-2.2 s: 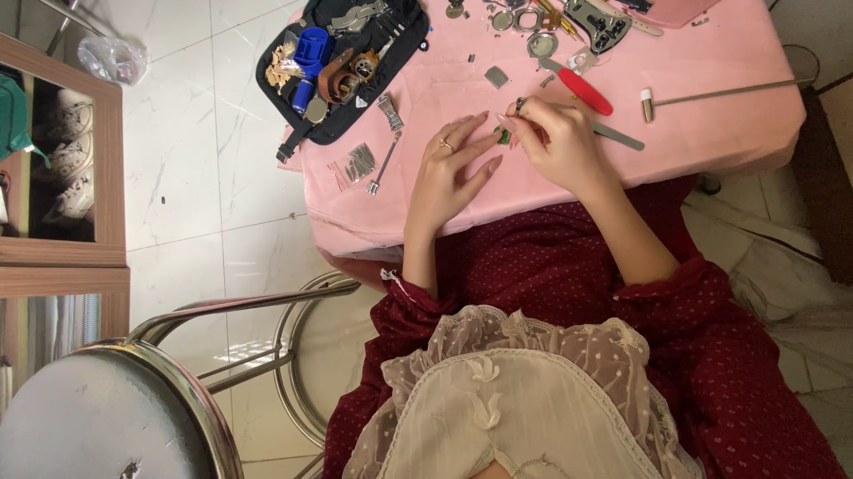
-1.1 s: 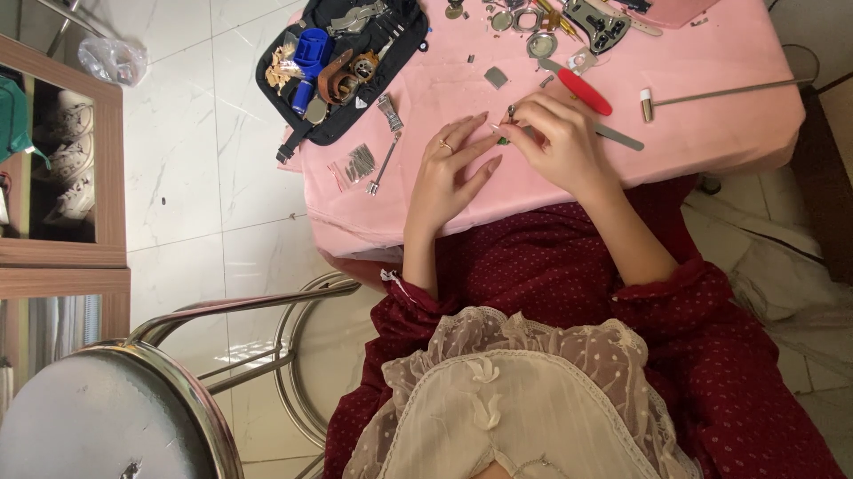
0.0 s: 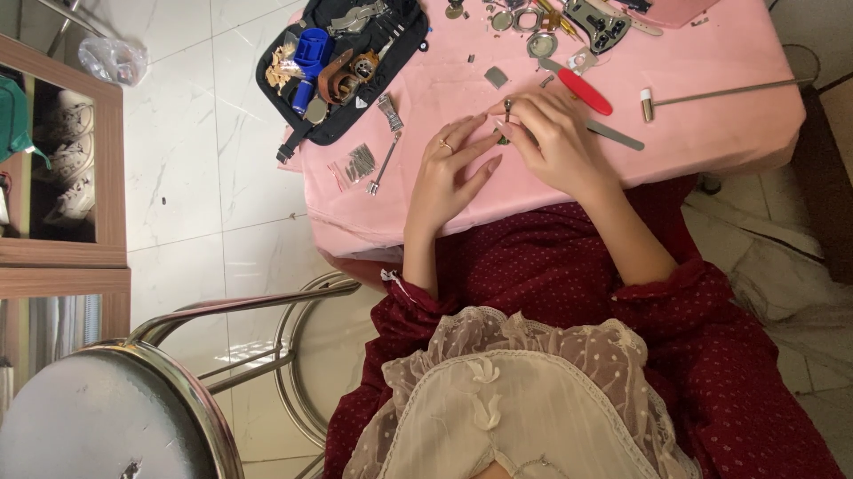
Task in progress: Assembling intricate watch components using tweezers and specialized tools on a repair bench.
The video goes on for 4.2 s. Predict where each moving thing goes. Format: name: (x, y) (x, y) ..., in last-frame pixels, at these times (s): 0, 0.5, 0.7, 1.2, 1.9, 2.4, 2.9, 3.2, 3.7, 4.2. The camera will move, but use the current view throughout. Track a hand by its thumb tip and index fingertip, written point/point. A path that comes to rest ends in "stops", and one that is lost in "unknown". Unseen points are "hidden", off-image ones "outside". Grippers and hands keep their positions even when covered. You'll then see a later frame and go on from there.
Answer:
right hand: (505, 122)/(508, 119) (506, 122)/(505, 119) (498, 125)/(513, 124) (500, 126)/(509, 123) (504, 120)/(510, 119) (498, 127)/(516, 127) (498, 125)/(520, 127) (493, 130)/(510, 125) (490, 134)/(516, 134) (513, 129)/(512, 126)

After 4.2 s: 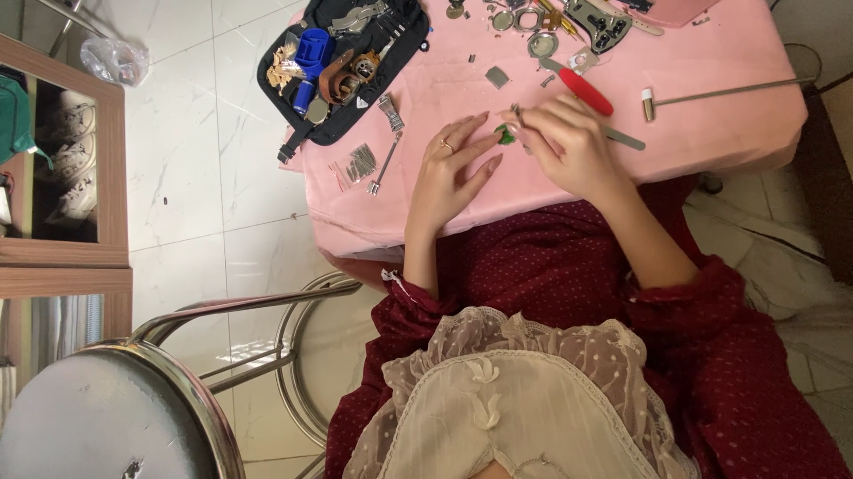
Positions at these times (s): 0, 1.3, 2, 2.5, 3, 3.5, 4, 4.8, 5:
small metal precision screwdriver: (517, 117) (543, 170) stops
steel tweezers: (613, 134) (587, 128) (573, 145) (570, 142) (570, 141) (568, 138) (568, 138) (570, 128) (568, 129)
right hand: (514, 129)/(513, 126) (569, 135)/(571, 121) (558, 151)/(570, 149) (556, 150)/(569, 146) (553, 148)/(567, 145) (549, 145)/(562, 141) (551, 144)/(562, 140) (551, 134)/(550, 125) (547, 136)/(549, 127)

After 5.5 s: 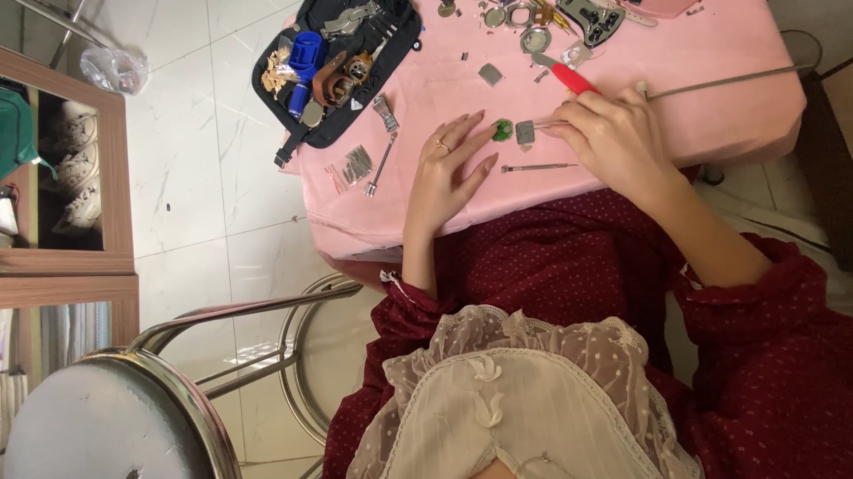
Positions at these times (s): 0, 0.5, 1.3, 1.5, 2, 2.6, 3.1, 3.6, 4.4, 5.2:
steel tweezers: (562, 124) (559, 124) (556, 124) (556, 124) (555, 126) (541, 134) (538, 135) (538, 135) (538, 134) (550, 123)
left hand: (492, 158)/(496, 129) (493, 158)/(495, 124) (502, 164)/(500, 126) stops

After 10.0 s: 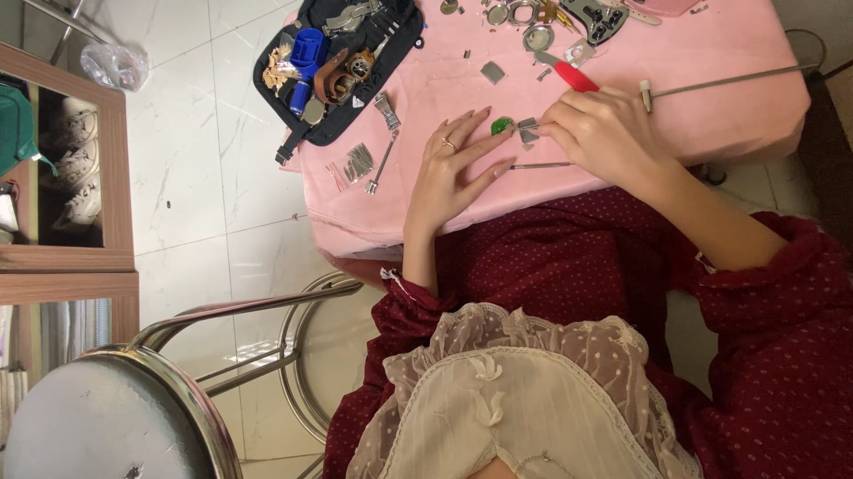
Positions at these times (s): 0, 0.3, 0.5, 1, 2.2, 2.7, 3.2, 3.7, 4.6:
steel tweezers: (545, 125) (551, 124) (552, 124) (551, 125) (553, 124) (552, 126) (553, 125) (564, 136) (572, 150)
right hand: (536, 122)/(546, 123) (536, 128)/(546, 123) (536, 129)/(548, 124) (536, 129)/(550, 125) (535, 129)/(550, 124) (538, 130)/(551, 123) (539, 130)/(552, 124) (543, 141)/(546, 136) (522, 190)/(526, 166)

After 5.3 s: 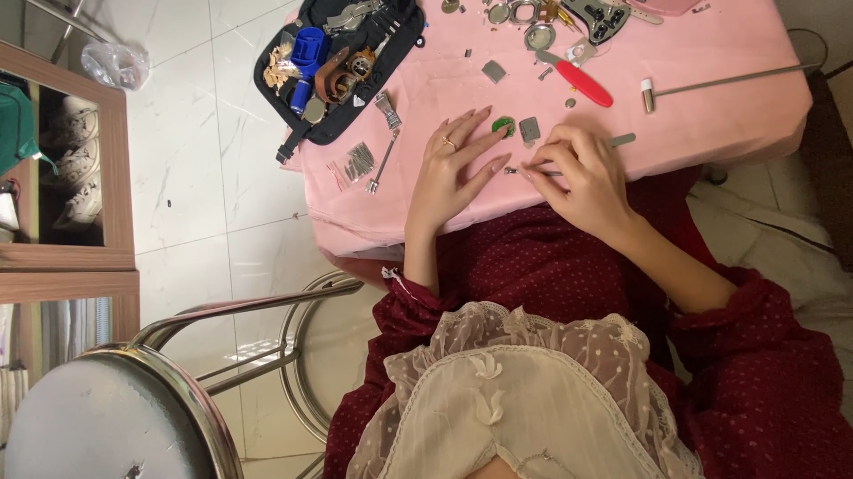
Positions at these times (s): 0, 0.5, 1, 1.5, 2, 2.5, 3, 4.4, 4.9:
small metal precision screwdriver: (540, 173) (536, 178) (528, 180) (532, 176) (528, 198) (525, 90) (518, 101) stops
right hand: (527, 170)/(533, 160) (518, 181)/(530, 170) (513, 178)/(520, 169) (546, 177)/(551, 169) (526, 199)/(528, 190) (515, 103)/(518, 97) (514, 100)/(522, 109) (517, 105)/(524, 110) (512, 110)/(520, 108)

